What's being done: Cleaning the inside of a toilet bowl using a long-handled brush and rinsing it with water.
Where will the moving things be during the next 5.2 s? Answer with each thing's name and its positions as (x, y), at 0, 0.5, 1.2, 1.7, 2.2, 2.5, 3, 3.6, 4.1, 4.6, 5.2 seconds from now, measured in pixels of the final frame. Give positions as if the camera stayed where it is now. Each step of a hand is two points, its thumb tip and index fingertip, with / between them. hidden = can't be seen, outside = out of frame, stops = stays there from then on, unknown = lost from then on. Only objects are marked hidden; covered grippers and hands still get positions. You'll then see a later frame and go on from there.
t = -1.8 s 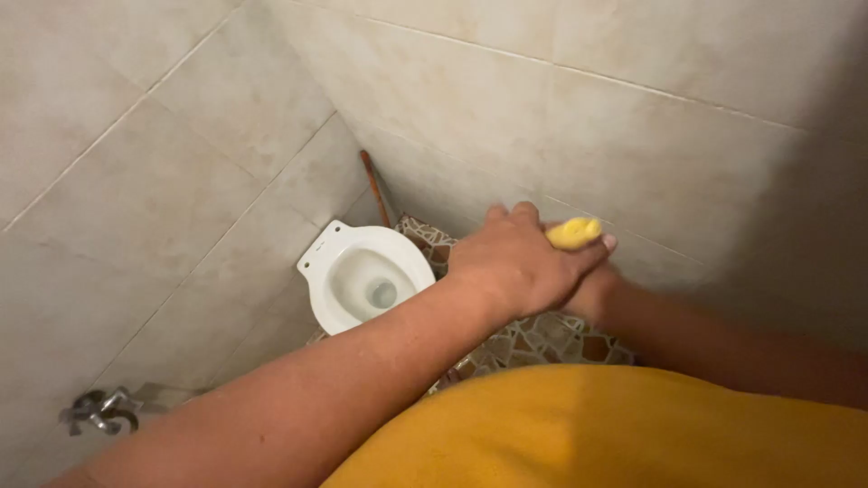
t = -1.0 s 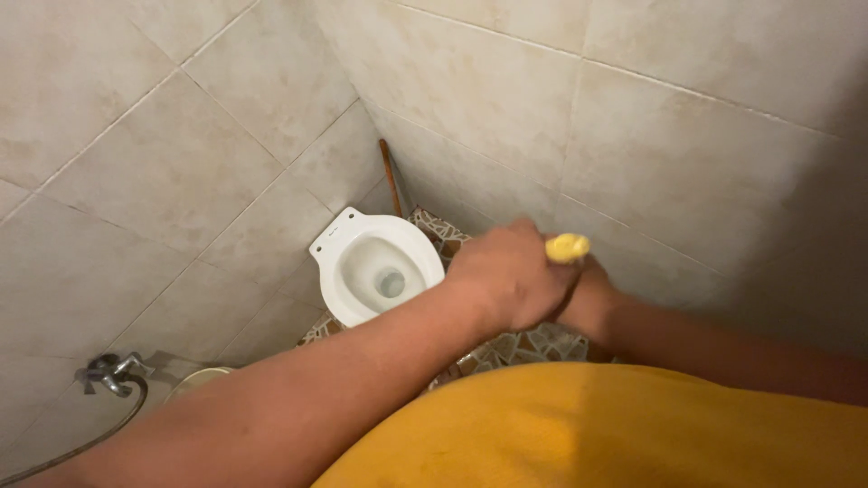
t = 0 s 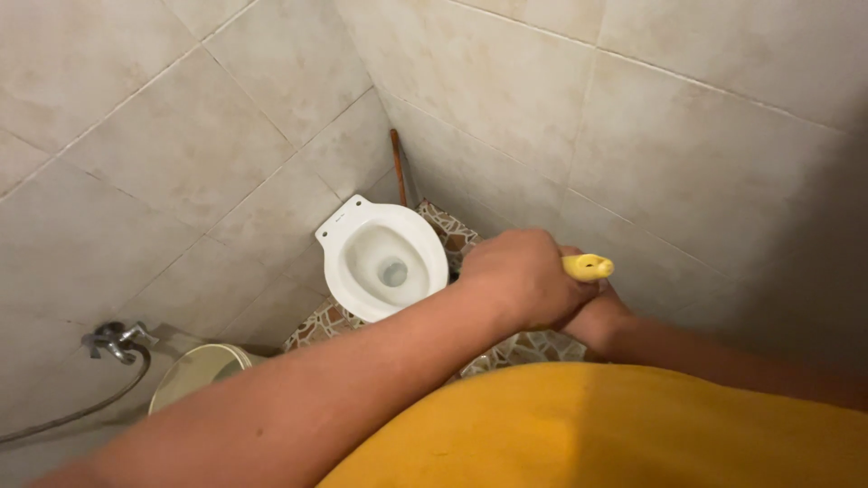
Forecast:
long-handled scrub brush with yellow grip and green head: (564, 268) (599, 236) (633, 253) (626, 237) (637, 279) (690, 294) (620, 348) (591, 353) (628, 418) (704, 395) (711, 383)
left hand: (603, 287)/(565, 274) (632, 269)/(594, 219) (668, 274)/(648, 227) (653, 255)/(643, 223) (674, 300)/(662, 279) (726, 337)/(688, 311) (630, 396)/(598, 361) (562, 398)/(557, 374) (635, 459)/(627, 410) (758, 420)/(753, 404) (756, 420)/(751, 408)
right hand: (524, 308)/(529, 266) (571, 253)/(567, 251) (609, 266)/(607, 258) (608, 252)/(603, 235) (596, 281)/(598, 273) (658, 289)/(638, 282) (587, 325)/(566, 308) (508, 345)/(511, 337) (541, 354)/(553, 322) (612, 347)/(621, 312) (619, 352)/(616, 318)

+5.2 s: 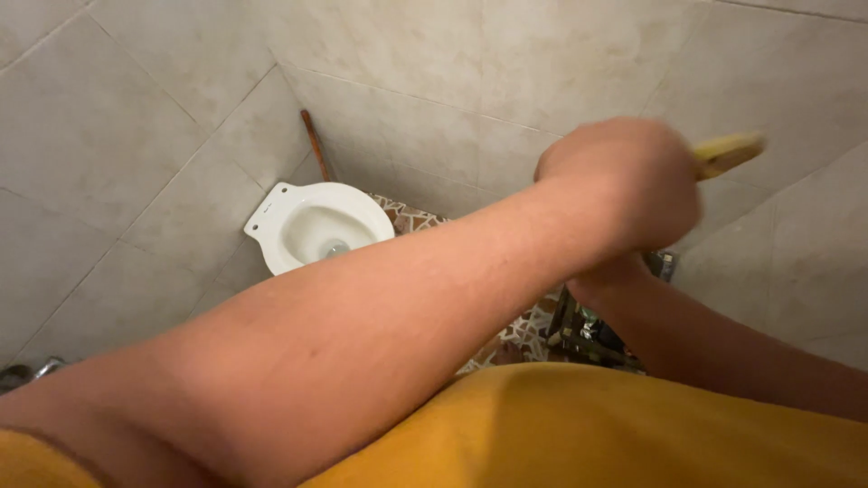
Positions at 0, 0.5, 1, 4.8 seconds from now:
long-handled scrub brush with yellow grip and green head: (624, 217) (625, 210) (611, 196) (589, 262)
left hand: (655, 203)/(652, 204) (668, 191)/(670, 194) (647, 165)/(648, 165) (682, 221)/(660, 215)
right hand: (548, 231)/(540, 205) (536, 220)/(528, 195) (524, 211)/(512, 187) (531, 238)/(515, 219)

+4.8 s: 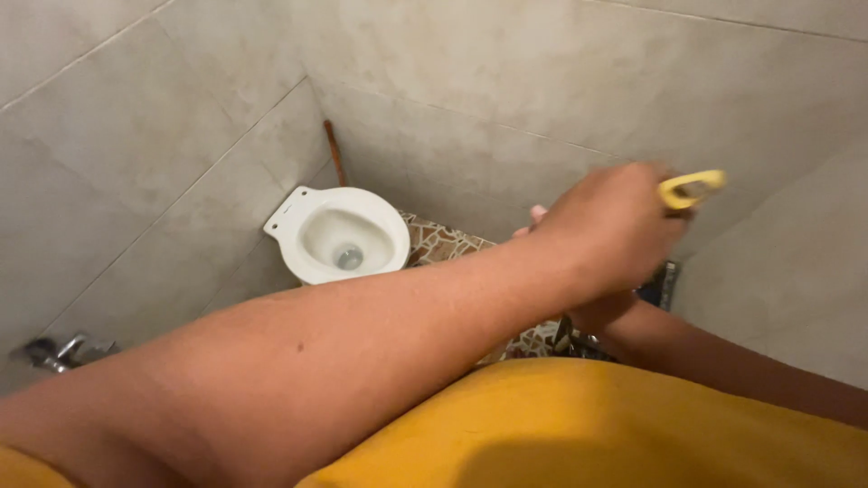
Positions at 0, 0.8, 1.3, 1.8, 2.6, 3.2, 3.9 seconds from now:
long-handled scrub brush with yellow grip and green head: (604, 258) (615, 254) (585, 248) (423, 217) (145, 345) outside outside
left hand: (688, 211)/(669, 209) (693, 204)/(679, 204) (671, 177)/(657, 170) (484, 6)/(456, 59) outside outside unknown
right hand: (548, 241)/(533, 226) (544, 231)/(532, 215) (508, 211)/(500, 206) (420, 182)/(429, 197) (212, 326)/(248, 305) outside/(132, 469) outside

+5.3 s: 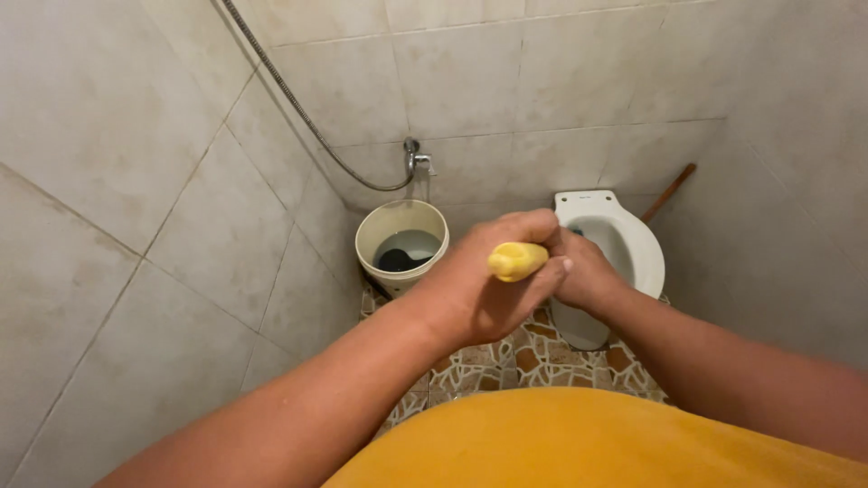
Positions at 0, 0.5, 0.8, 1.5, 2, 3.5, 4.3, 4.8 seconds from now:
long-handled scrub brush with yellow grip and green head: (553, 252) (527, 257) (520, 258) (552, 242) (541, 229) (602, 262) (606, 265) (601, 256)
left hand: (565, 271)/(547, 259) (529, 283)/(505, 281) (522, 281)/(502, 280) (559, 250)/(532, 237) (553, 230)/(530, 224) (635, 285)/(615, 262) (641, 292)/(615, 263) (639, 283)/(601, 255)
right hand: (520, 268)/(525, 236) (501, 258)/(516, 251) (505, 261)/(524, 244) (529, 247)/(527, 230) (521, 232)/(520, 211) (572, 273)/(577, 243) (562, 287)/(568, 251) (562, 275)/(572, 238)

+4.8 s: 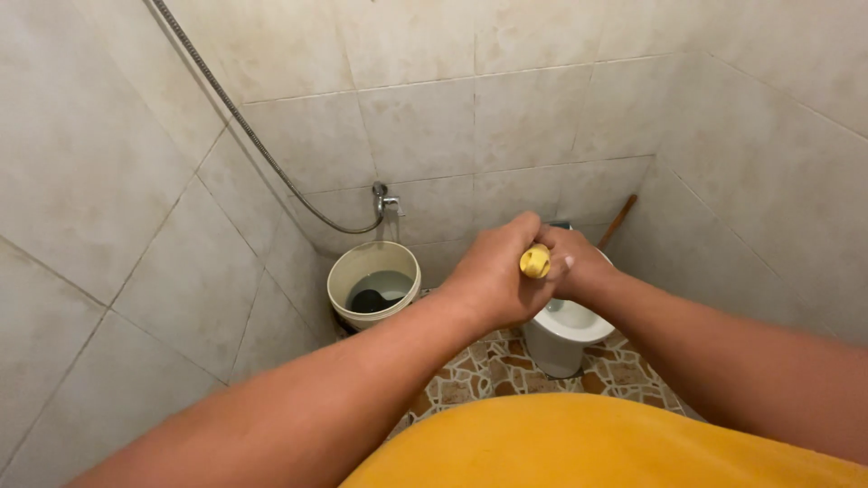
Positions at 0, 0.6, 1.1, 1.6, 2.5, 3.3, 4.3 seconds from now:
long-handled scrub brush with yellow grip and green head: (542, 255) (540, 256) (543, 265) (555, 256) (528, 241) (513, 242) (458, 245)
left hand: (567, 264)/(537, 246) (560, 260)/(535, 250) (565, 274)/(540, 261) (580, 258)/(557, 245) (540, 247)/(519, 234) (525, 245)/(511, 232) (453, 237)/(449, 248)
right hand: (515, 279)/(522, 248) (515, 284)/(516, 255) (523, 288)/(523, 262) (530, 282)/(531, 250) (503, 270)/(508, 242) (492, 269)/(498, 244) (463, 254)/(467, 247)

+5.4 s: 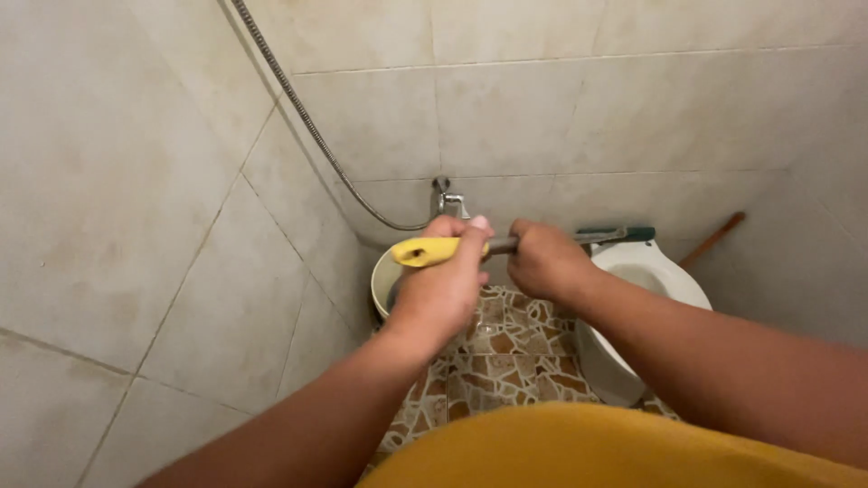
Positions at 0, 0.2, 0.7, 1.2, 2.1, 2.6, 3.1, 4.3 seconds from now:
long-handled scrub brush with yellow grip and green head: (510, 245) (518, 242) (509, 230) (552, 251) (644, 277) (688, 307) (685, 309) (687, 319)
left hand: (481, 223)/(484, 243) (501, 222)/(491, 240) (489, 208)/(479, 226) (549, 240)/(532, 250) (673, 273)/(659, 283) (725, 321)/(704, 314) (728, 318)/(709, 321) (729, 309)/(689, 314)
right hand: (520, 255)/(517, 244) (525, 256)/(525, 249) (502, 241)/(509, 231) (540, 262)/(550, 256) (610, 286)/(614, 278) (632, 309)/(639, 294) (641, 311)/(643, 299) (641, 310)/(636, 285)

